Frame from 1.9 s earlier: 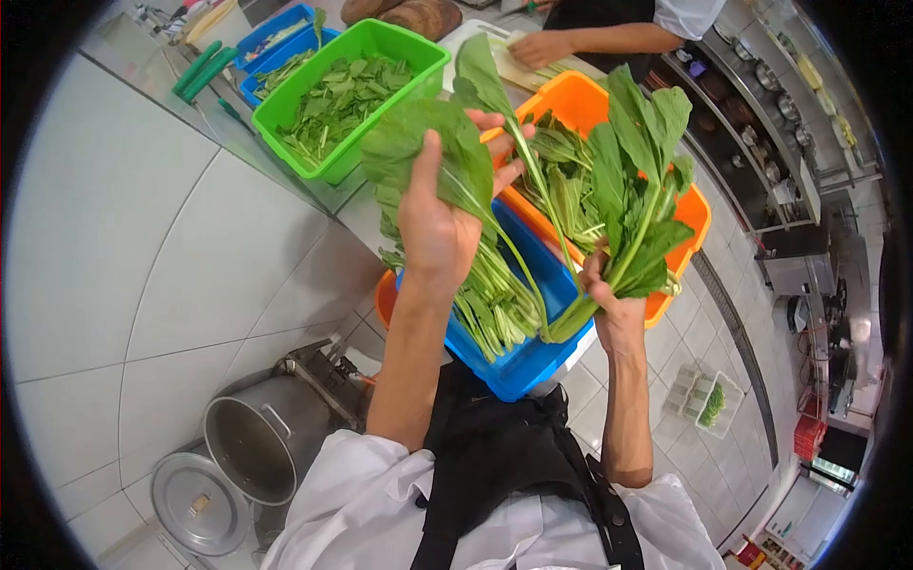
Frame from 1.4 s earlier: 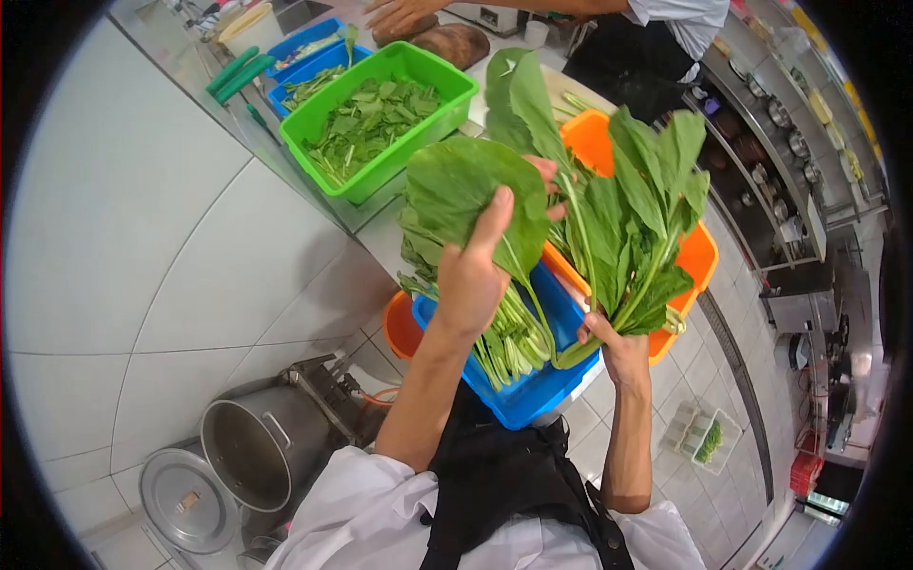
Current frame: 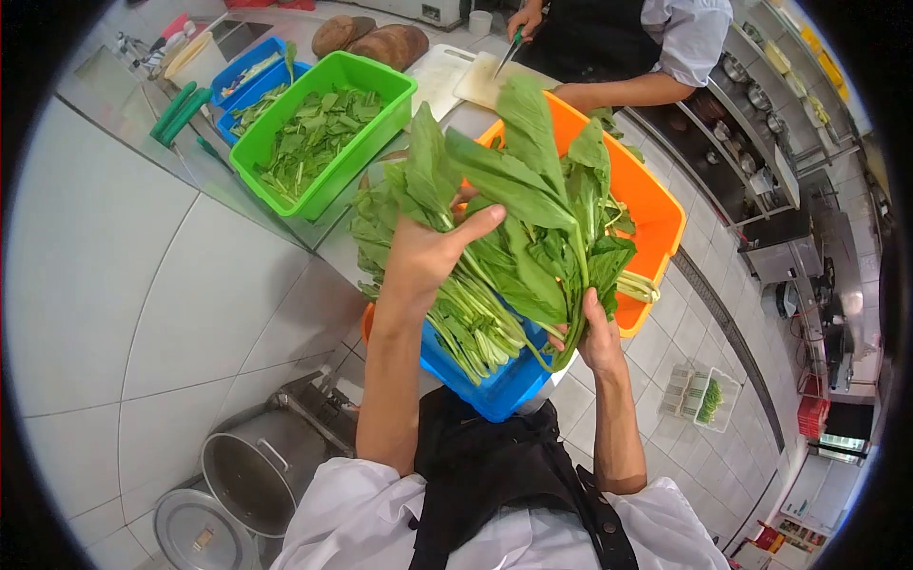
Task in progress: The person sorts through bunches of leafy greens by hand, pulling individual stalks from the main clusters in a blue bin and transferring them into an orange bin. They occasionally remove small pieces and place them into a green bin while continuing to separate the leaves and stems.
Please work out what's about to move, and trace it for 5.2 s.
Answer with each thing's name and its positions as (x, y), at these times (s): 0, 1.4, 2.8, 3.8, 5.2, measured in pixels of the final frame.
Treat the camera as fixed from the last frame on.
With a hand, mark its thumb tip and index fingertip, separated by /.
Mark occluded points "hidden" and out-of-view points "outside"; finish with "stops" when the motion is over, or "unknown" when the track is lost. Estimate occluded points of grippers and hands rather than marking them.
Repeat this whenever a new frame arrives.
leafy green bunch with splayed stalks: (549, 235) (745, 162) (548, 210) stops
left hand: (496, 218)/(476, 162) (477, 242)/(490, 264) (257, 93)/(281, 103) (298, 146)/(282, 142) (357, 255)/(343, 225)
right hand: (590, 288)/(556, 285) (774, 207)/(712, 198) (516, 332)/(508, 302) (505, 352)/(509, 317) (506, 329)/(514, 306)

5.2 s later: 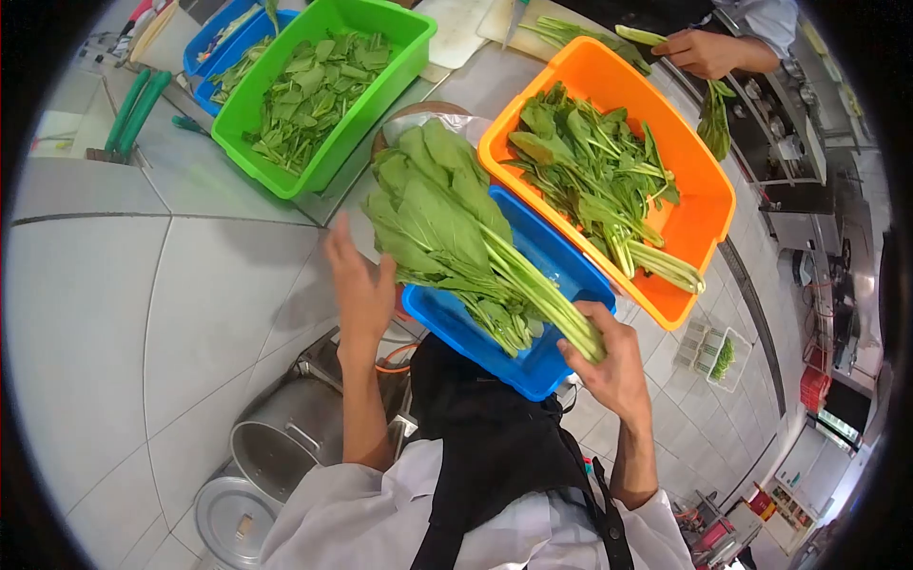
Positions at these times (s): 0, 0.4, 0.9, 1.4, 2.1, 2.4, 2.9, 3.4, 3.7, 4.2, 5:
large leafy green bunch with long stalks: (475, 245) (595, 212) (541, 212) (578, 225) (634, 242) (681, 223) (691, 233) (610, 236) (617, 238) (614, 249) (628, 258)
left hand: (386, 251)/(365, 214) (501, 291)/(494, 266) (570, 253)/(595, 215) (581, 292)/(594, 270) (628, 313)/(619, 288) (633, 285)/(634, 264) (629, 284)/(631, 277) (592, 245)/(606, 234) (599, 259)/(610, 232) (596, 263)/(596, 237) (574, 238)/(587, 219)
right hand: (567, 344)/(575, 316) (650, 418)/(673, 369) (566, 350)/(576, 346) (617, 276)/(619, 259) (747, 228)/(753, 182) (765, 250)/(837, 199) (783, 264)/(853, 225) (663, 265)/(663, 251) (642, 276)/(643, 262) (661, 268)/(663, 249) (670, 268)/(664, 250)

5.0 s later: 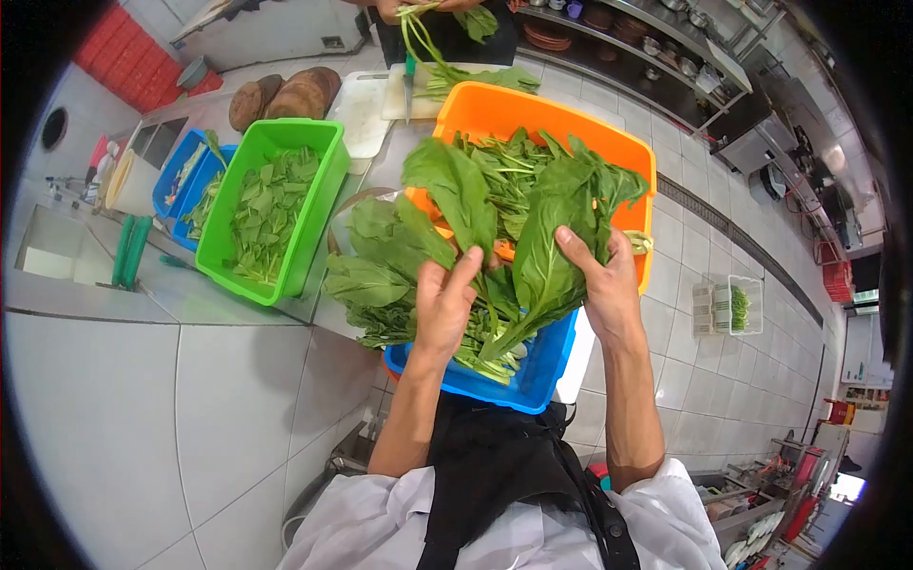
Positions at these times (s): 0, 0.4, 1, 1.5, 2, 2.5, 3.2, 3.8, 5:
large leafy green bunch with long stalks: (528, 245) (528, 235) (526, 230) (535, 246) (562, 244) (577, 254) (581, 250) (581, 257) (522, 267)
left hand: (468, 249)/(478, 230) (497, 255)/(497, 221) (508, 256)/(497, 243) (489, 246)/(504, 245) (532, 272)/(526, 246) (548, 280)/(536, 268) (541, 268)/(546, 246) (537, 299)/(544, 275) (507, 274)/(525, 279)
right hand: (559, 232)/(554, 222) (562, 222)/(554, 213) (542, 234)/(544, 213) (555, 232)/(562, 205) (549, 245)/(554, 209) (571, 246)/(576, 208) (567, 247)/(576, 206) (567, 274)/(581, 213) (613, 231)/(600, 223)

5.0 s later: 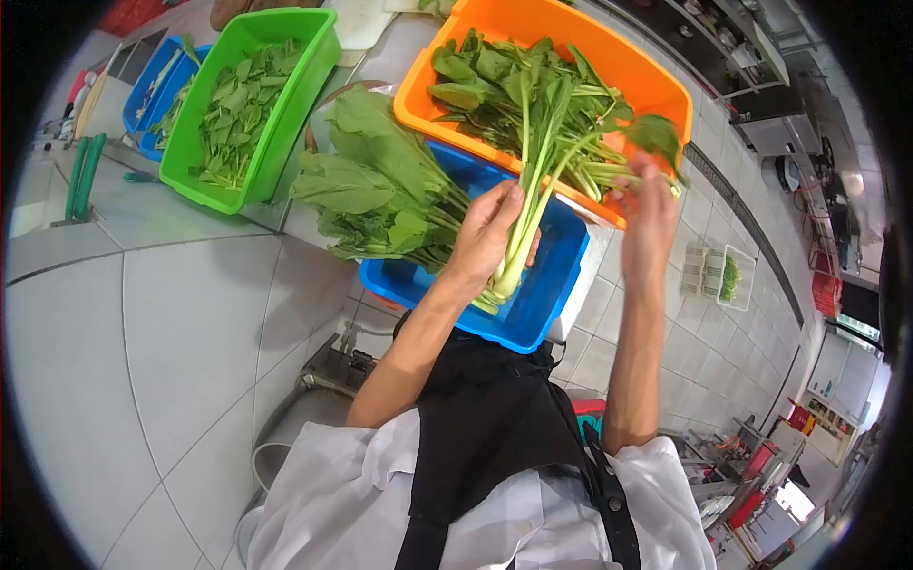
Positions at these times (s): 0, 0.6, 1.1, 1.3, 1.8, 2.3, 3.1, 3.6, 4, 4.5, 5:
large leafy green bunch with long stalks: (535, 185) (581, 190) (647, 91) (552, 94) (604, 125) stops
leafy green bunch with broad leaves: (402, 168) (402, 168) (402, 168) (402, 168) (428, 184) (457, 202) (600, 174) (534, 180) (520, 156) (499, 147) (502, 156)
small blemished yellow-green leaf: hidden hidden hidden hidden hidden hidden hidden hidden hidden (488, 221) (521, 215)
left hand: (522, 191)/(540, 200) (565, 194)/(561, 195) (443, 278)/(434, 283) (438, 282)/(427, 276) (430, 272)/(423, 267) (465, 272)/(474, 267) (529, 259)/(526, 238) (500, 211)/(514, 187) (459, 180)/(480, 154) (484, 193)/(461, 154) (538, 263)/(521, 201)
right hand: (651, 168)/(634, 156) (612, 212)/(591, 186) (647, 129)/(656, 77) (596, 139)/(600, 102) (494, 242)/(497, 224) (554, 254)/(548, 262) (555, 286)/(566, 274) (562, 288)/(555, 273) (573, 295)/(576, 265) (543, 309)/(559, 270) (542, 289)/(550, 276)

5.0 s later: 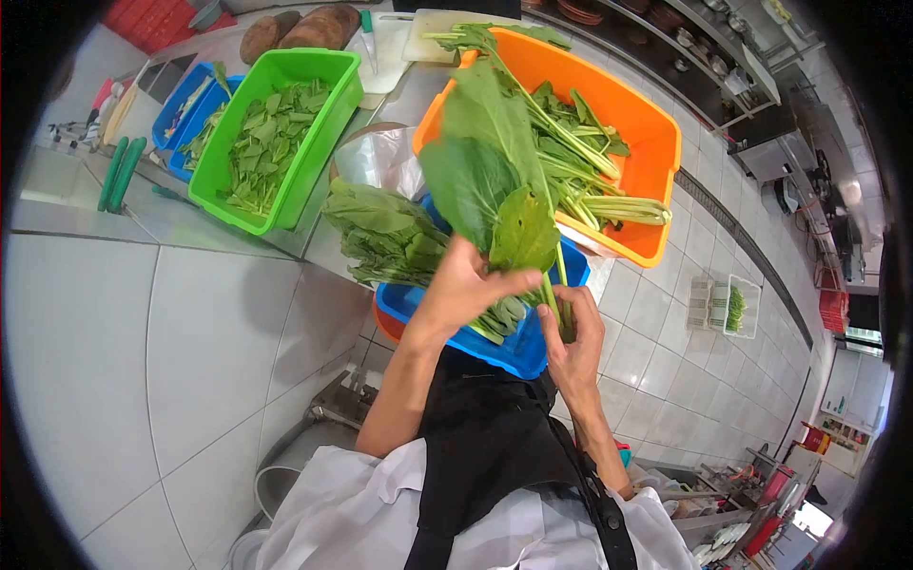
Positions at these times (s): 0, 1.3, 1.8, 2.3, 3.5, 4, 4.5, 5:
leafy green bunch with broad leaves: (502, 178) (503, 152) (573, 151) (632, 181) (553, 155) (575, 168) (589, 204) (613, 129)
small blemished yellow-green leaf: (522, 235) (485, 266) (463, 227) (536, 235) hidden hidden hidden hidden
left hand: (537, 276)/(522, 224) (529, 293)/(536, 295) (463, 263)/(469, 244) (515, 246)/(512, 235) (463, 172)/(481, 163) (475, 129)/(500, 119) (525, 172)/(514, 138) (459, 156)/(432, 130)
right hand: (544, 307)/(551, 295) (523, 267)/(535, 250) (574, 253)/(584, 237) (610, 288)/(622, 276) (586, 253)/(578, 249) (601, 269)/(578, 264) (602, 283)/(571, 277) (617, 216)/(618, 195)

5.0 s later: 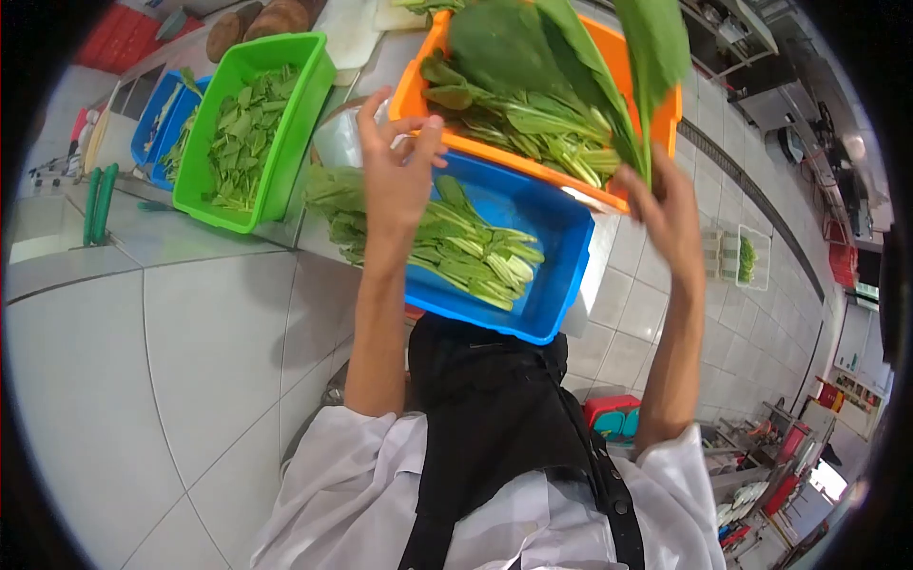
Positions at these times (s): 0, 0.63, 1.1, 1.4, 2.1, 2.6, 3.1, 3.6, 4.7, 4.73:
leafy green bunch with broad leaves: (606, 78) (561, 89) stops
small two-leaf green sprig: hidden hidden hidden (465, 205) (512, 192) (509, 208) (485, 219) (475, 216) (466, 186) (467, 187)
left hand: (436, 124)/(403, 99) (495, 275)/(491, 243) (468, 288)/(463, 268) (484, 276)/(489, 243) (503, 246)/(498, 228) (497, 223)/(501, 211) (490, 242)/(488, 203) (474, 228)/(467, 194) (470, 193)/(474, 181) (472, 195)/(477, 184)
right hand: (618, 173)/(618, 150) (518, 267)/(515, 235) (515, 277)/(513, 257) (498, 245)/(503, 234) (543, 245)/(538, 249) (538, 267)/(532, 264) (548, 262)/(550, 252) (538, 260)/(540, 253) (538, 208)/(535, 207) (537, 210)/(535, 211)

